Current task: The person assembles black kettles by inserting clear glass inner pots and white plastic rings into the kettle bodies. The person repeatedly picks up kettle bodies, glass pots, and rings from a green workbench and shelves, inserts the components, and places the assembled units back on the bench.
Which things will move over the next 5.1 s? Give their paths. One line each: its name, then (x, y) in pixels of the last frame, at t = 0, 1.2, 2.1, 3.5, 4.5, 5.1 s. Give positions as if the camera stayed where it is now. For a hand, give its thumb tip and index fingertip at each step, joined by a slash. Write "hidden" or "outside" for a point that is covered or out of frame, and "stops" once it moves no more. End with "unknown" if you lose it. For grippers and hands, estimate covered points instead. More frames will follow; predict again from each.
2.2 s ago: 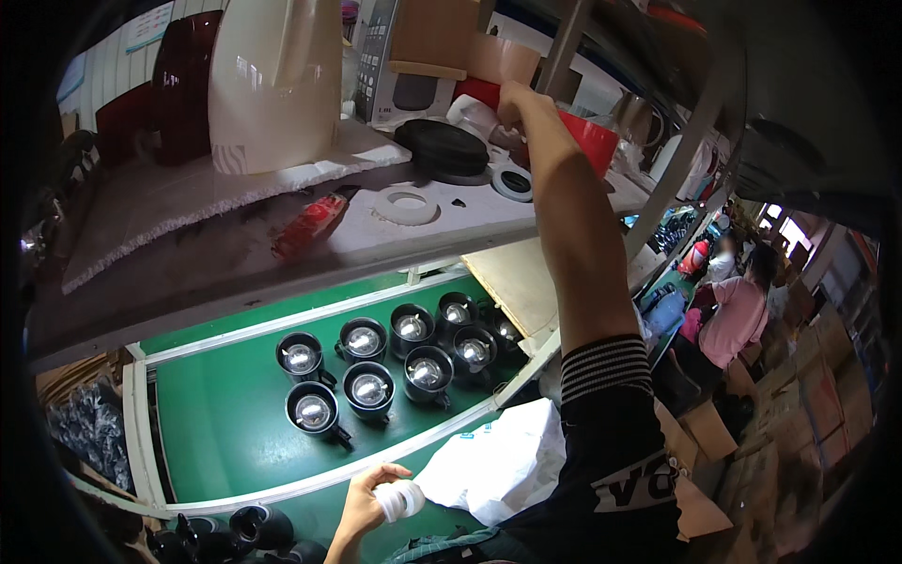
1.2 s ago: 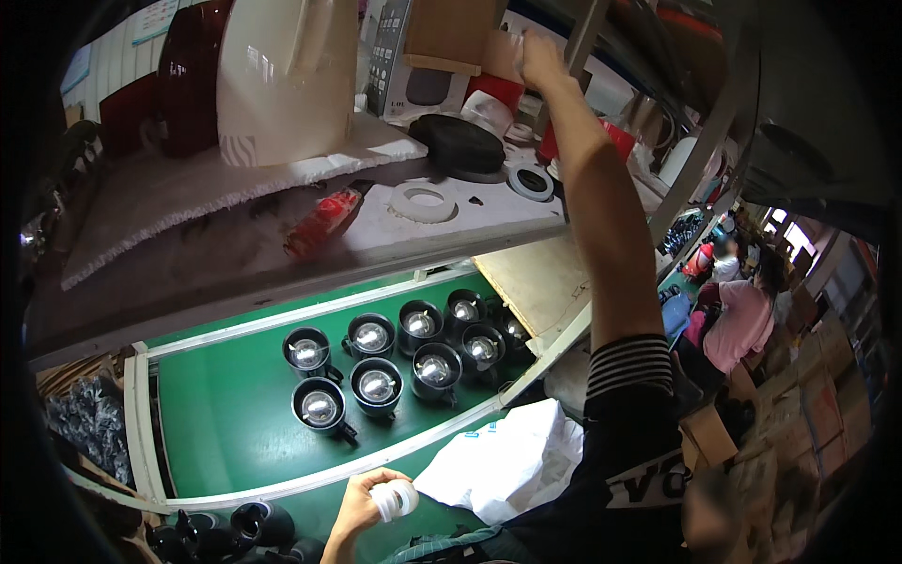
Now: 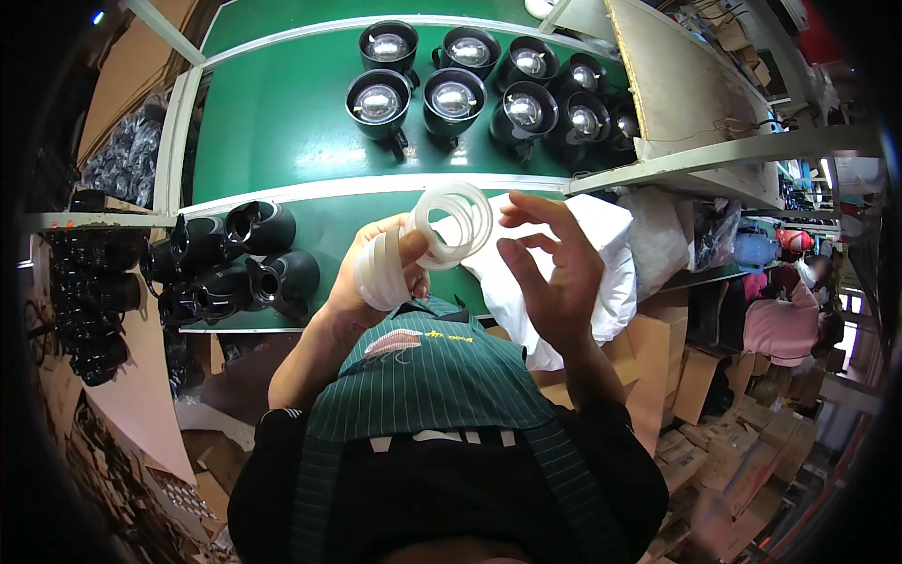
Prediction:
stack of white plastic rings: (383, 271) (400, 233) (385, 240) (381, 243) stops
translucent white ring: hidden hidden hidden hidden (819, 46) (496, 207)
left hand: (421, 231)/(438, 235) (410, 236)/(409, 235) (376, 244)/(369, 226) (370, 247)/(361, 230) (364, 250)/(351, 227) (464, 238)/(490, 212)
right hand: (495, 248)/(502, 209) (460, 240)/(463, 236) (698, 103)/(718, 82) unknown

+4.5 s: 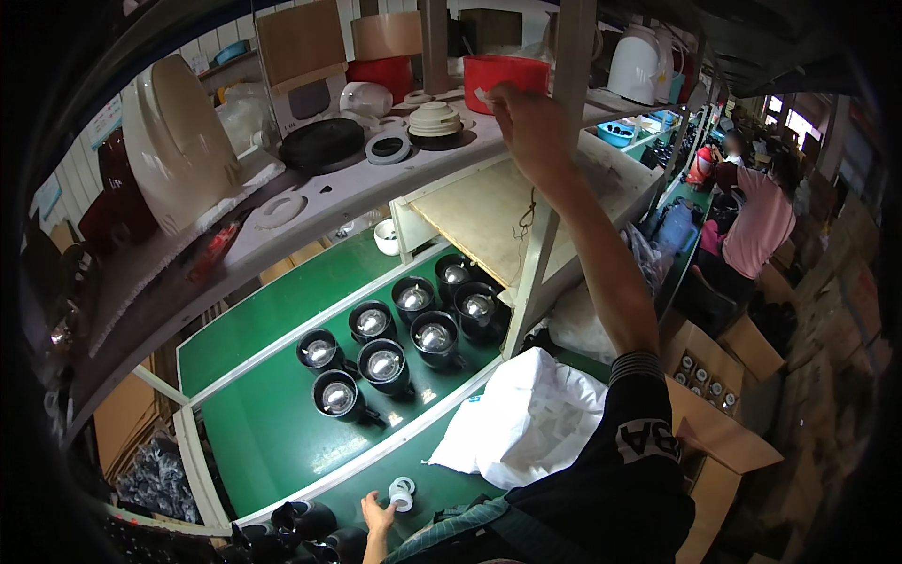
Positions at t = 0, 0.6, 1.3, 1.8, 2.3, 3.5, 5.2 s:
translucent white ring: (486, 97) (382, 440) (367, 456) (378, 455) (384, 458) (323, 468) (394, 485)
left hand: (396, 505)/(376, 493) (380, 464)/(388, 443) (376, 471)/(383, 459) (358, 463)/(394, 460) (351, 460)/(388, 459) (309, 482)/(330, 465) (389, 491)/(382, 491)
right hand: (491, 106)/(493, 97) (415, 459)/(399, 454) (391, 469)/(395, 485) (397, 470)/(404, 492) (404, 472)/(419, 498) (327, 433)/(338, 431) (490, 188)/(487, 169)

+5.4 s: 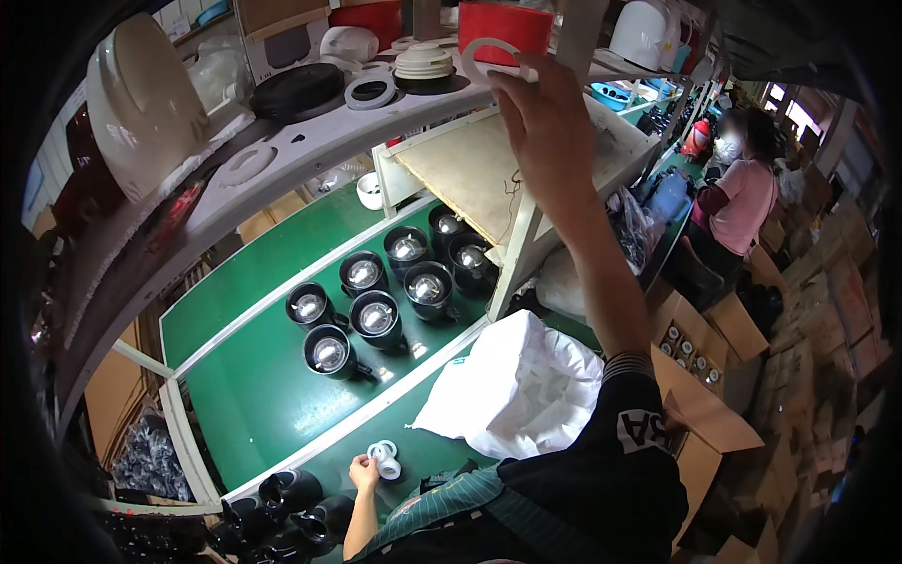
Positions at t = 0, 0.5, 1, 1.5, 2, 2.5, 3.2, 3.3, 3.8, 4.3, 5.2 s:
translucent white ring: (492, 62) (433, 40) (413, 47) hidden hidden hidden hidden hidden hidden hidden hidden
translucent white ring: hidden hidden hidden (408, 48) outside (328, 316) (364, 444) (366, 442) (388, 432) (397, 460) (390, 453)
left hand: (375, 458)/(368, 459) (378, 461)/(371, 461) (383, 464)/(378, 466) (383, 466)/(378, 466) (379, 466)/(373, 467) (346, 416)/(356, 401) (344, 462)/(362, 447) (345, 458)/(362, 445) (374, 431)/(384, 434) (402, 453)/(399, 458) (404, 456)/(396, 457)
right hand: (495, 98)/(492, 80) (445, 44)/(440, 33) (431, 51)/(428, 46) (421, 52)/(409, 44) outside (380, 339)/(347, 331) (406, 460)/(386, 456) (409, 460)/(387, 458) (394, 367)/(367, 363) (383, 55)/(375, 43) (386, 14)/(385, 2)

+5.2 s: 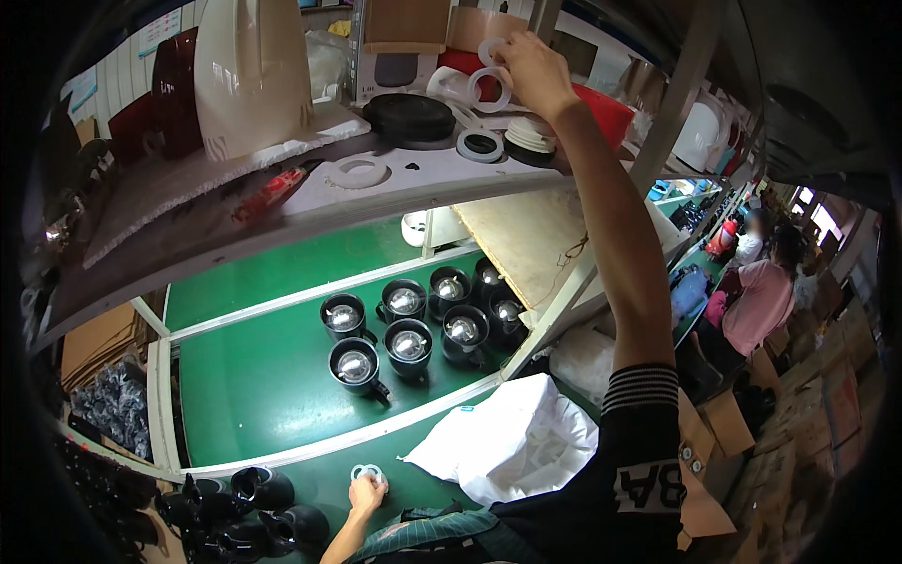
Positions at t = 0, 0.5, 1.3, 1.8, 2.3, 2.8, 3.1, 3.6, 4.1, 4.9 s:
translucent white ring: (495, 54) (506, 72) (392, 443) (396, 469) stops
translucent white ring: (489, 89) (488, 106) (472, 117) (472, 117) hidden hidden hidden hidden hidden hidden
round black kettle base: (409, 116) (409, 116) (409, 116) (409, 116) (405, 108) (447, 66) (425, 161) (456, 240) (416, 459) (432, 466)
left hand: (386, 484)/(377, 484) (385, 484)/(374, 481) (383, 483)/(368, 476) (403, 490)/(387, 473) (401, 504)/(403, 491) (400, 500)/(403, 490) (397, 497)/(401, 492) (406, 497)/(401, 482) (429, 474)/(419, 451) (431, 483)/(429, 471)
right hand: (498, 71)/(500, 60) (496, 89)/(501, 76) (404, 456)/(399, 449) (379, 448)/(370, 434) (407, 117)/(413, 88) (459, 120)/(463, 78) (456, 237)/(431, 210) (493, 326)/(480, 278) (430, 398)/(414, 377) (411, 116)/(407, 108)

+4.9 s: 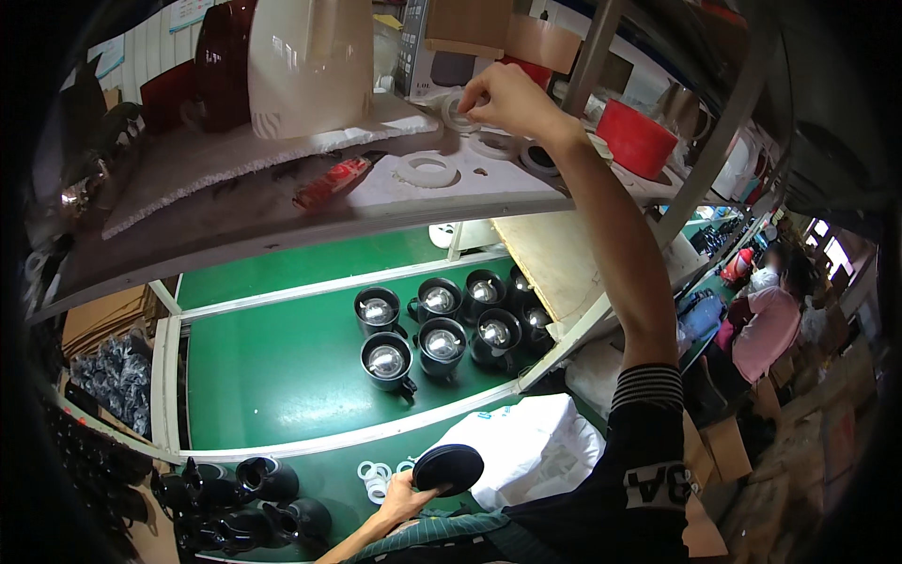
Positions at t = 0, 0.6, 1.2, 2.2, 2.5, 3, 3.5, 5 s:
round black kettle base: (448, 470) (449, 471) (445, 468) (443, 469) (445, 471) (446, 471) (445, 471) (388, 464)
translucent white ring: (461, 111) (500, 118) hidden hidden hidden hidden hidden hidden
translucent white ring: hidden hidden (450, 102) (473, 100) (483, 98) (497, 106) (477, 131) hidden
left hand: (447, 486)/(445, 474) (449, 488)/(446, 476) (444, 485)/(441, 473) (444, 486)/(440, 475) (446, 487)/(442, 476) (446, 487)/(442, 475) (444, 486)/(440, 476) (397, 479)/(392, 475)
right hand: (470, 118)/(465, 109) (501, 110)/(508, 97) (471, 109)/(467, 101) (494, 117)/(491, 118) (506, 115)/(503, 117) (510, 127)/(519, 116) (486, 121)/(493, 111) (446, 454)/(446, 440)

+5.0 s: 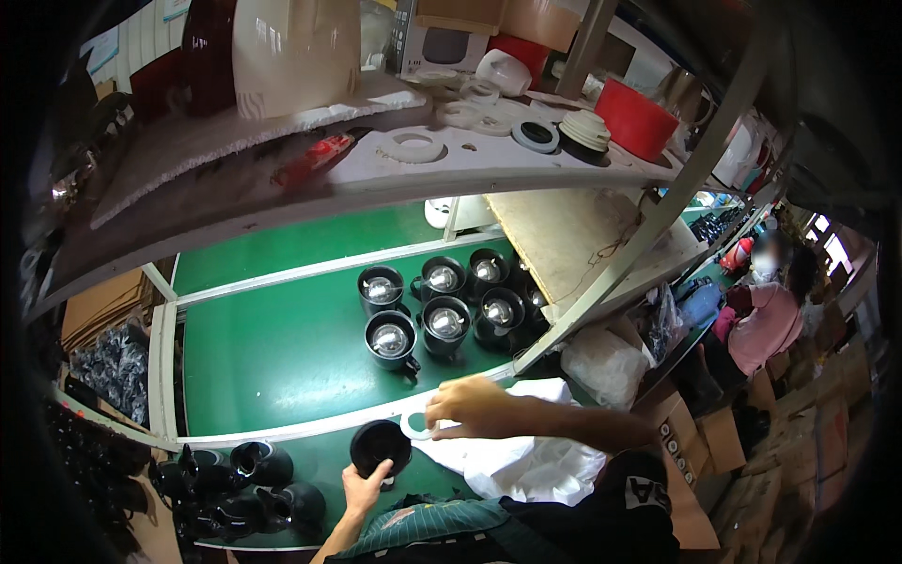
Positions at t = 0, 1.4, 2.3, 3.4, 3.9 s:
translucent white ring: (419, 422) (423, 467) stops
translucent white ring: hidden (483, 91) (477, 65) (475, 222) (500, 274)
right hand: (435, 439)/(435, 424) (498, 98)/(490, 87) (492, 77)/(485, 67) (513, 279)/(508, 251) (516, 309)/(518, 291)

